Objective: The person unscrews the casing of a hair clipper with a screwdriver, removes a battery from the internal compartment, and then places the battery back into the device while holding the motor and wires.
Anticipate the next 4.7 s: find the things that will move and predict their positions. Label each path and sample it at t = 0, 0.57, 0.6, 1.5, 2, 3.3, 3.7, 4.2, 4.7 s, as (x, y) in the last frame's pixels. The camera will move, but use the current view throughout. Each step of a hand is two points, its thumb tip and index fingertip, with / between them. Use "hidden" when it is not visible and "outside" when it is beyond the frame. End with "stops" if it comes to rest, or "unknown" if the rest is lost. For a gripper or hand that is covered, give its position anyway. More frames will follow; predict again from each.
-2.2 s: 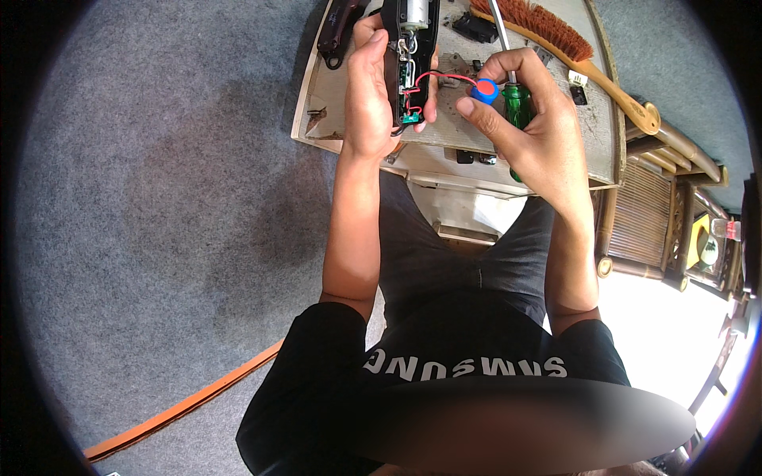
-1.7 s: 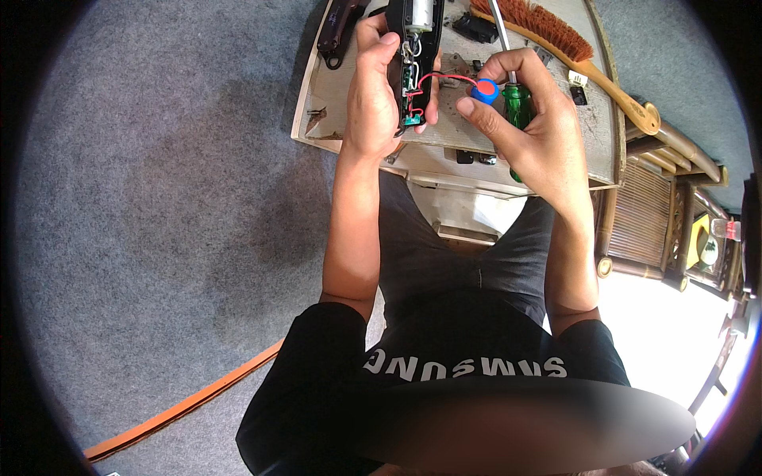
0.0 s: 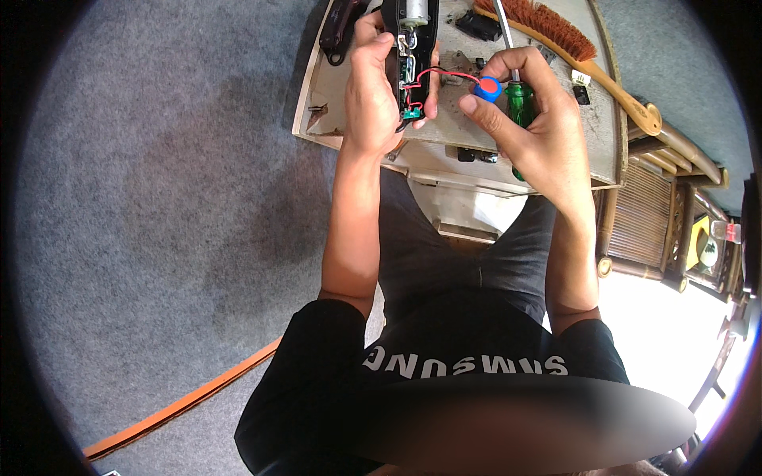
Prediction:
black open hair clipper body: (412, 50) (406, 47) (406, 47) (415, 54) (432, 61) (444, 68) (448, 71) (451, 70) (457, 72)
blue cylindrical battery: (488, 89) (486, 89) (486, 89) (484, 87) (493, 100) (467, 100) stops
green-handled screwdriver: (518, 90) (518, 92) (518, 92) (514, 87) (515, 90) (528, 102) stops
left hand: (372, 33)/(415, 21) (364, 32)/(420, 33) (366, 31)/(422, 34) (373, 18)/(435, 17) (395, 20)/(451, 26) (416, 30)/(463, 42) (421, 35)/(457, 32) (420, 40)/(441, 34) (437, 42)/(467, 41)
right hand: (464, 108)/(488, 83) (463, 106)/(488, 80) (463, 107)/(488, 81) (463, 95)/(475, 69) (472, 96)/(479, 80) (479, 98)/(478, 81) (476, 93)/(483, 73) (482, 90)/(485, 71) (476, 97)/(492, 72)

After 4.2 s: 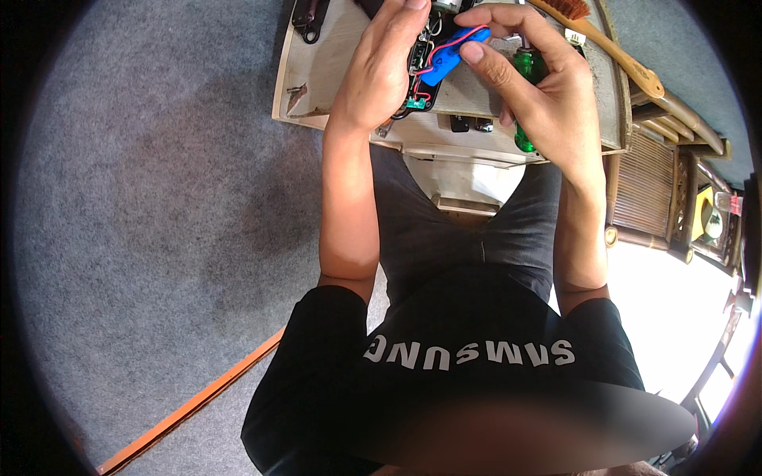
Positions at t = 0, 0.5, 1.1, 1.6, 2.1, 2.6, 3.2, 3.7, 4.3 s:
black open hair clipper body: (435, 36) (440, 37) (442, 37) (441, 37) (442, 36) (427, 32) (395, 20) (404, 25) (417, 26)
blue cylindrical battery: (452, 56) (452, 58) (441, 60) (437, 61) (438, 63) (428, 56) (405, 49) (412, 54) (418, 62)
green-handled screwdriver: (527, 59) (526, 60) (518, 59) (512, 61) stops
left hand: (398, 7)/(421, 0) (415, 6)/(449, 5) (409, 25)/(426, 5) (410, 33)/(424, 6) outside (381, 1)/(436, 25) (420, 29)/outside (424, 35)/outside (432, 43)/outside
right hand: (468, 50)/(469, 31) (462, 59)/(477, 32) (450, 61)/(479, 35) (449, 60)/(481, 47) (455, 54)/(478, 46) (455, 54)/(480, 24) (461, 50)/(473, 31) stops

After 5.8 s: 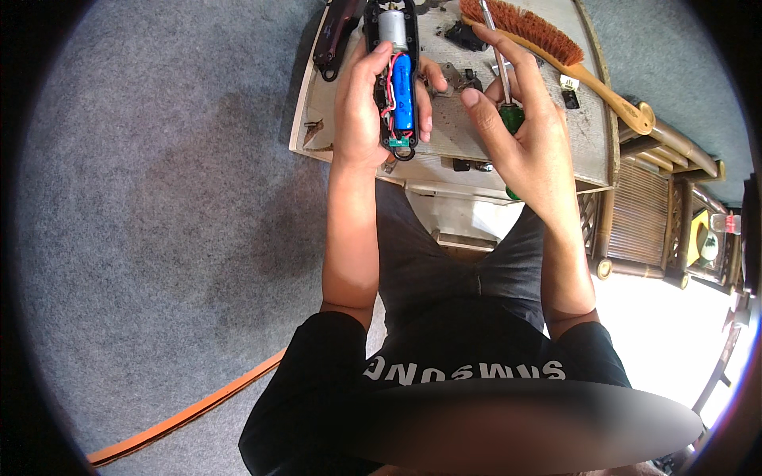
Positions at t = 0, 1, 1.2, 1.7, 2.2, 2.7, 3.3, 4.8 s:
black open hair clipper body: (395, 67) (417, 68) (416, 67) (415, 73) (418, 71) (412, 68) (417, 73) (441, 80)
blue cylindrical battery: (402, 93) (423, 94) (423, 93) (421, 101) (422, 100) (419, 96) (421, 101) (434, 111)
left hand: (375, 42)/(412, 45) (411, 50)/(425, 40) (406, 47)/(423, 40) (410, 54)/(422, 45) (401, 45)/(422, 49) (403, 54)/(417, 45) (410, 57)/(419, 44) (429, 57)/(446, 44)
right hand: (470, 100)/(481, 35) (469, 102)/(467, 59) (470, 103)/(467, 60) (468, 104)/(465, 64) (467, 104)/(466, 67) (468, 104)/(465, 69) (467, 105)/(464, 71) (469, 99)/(474, 40)

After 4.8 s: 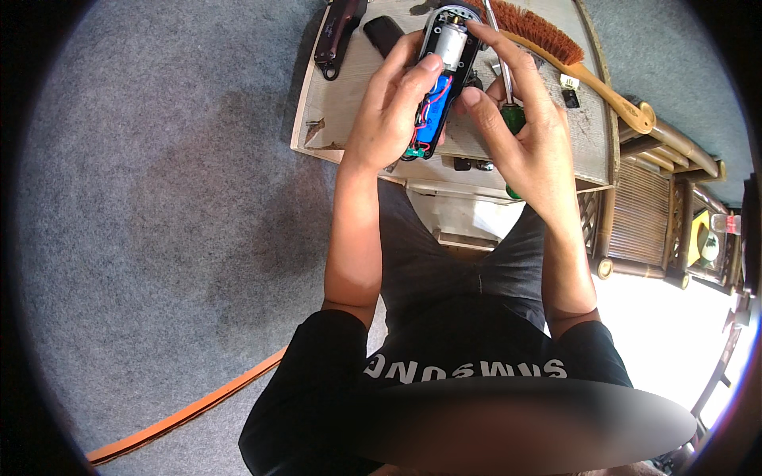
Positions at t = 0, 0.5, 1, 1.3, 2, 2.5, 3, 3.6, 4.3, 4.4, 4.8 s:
left hand: (430, 56)/(447, 43) (418, 58)/(453, 44) (421, 57)/(450, 38) (420, 56)/(446, 38) (417, 52)/(444, 35) (417, 52)/(444, 31) (427, 55)/(443, 26) (435, 60)/(445, 30) stops

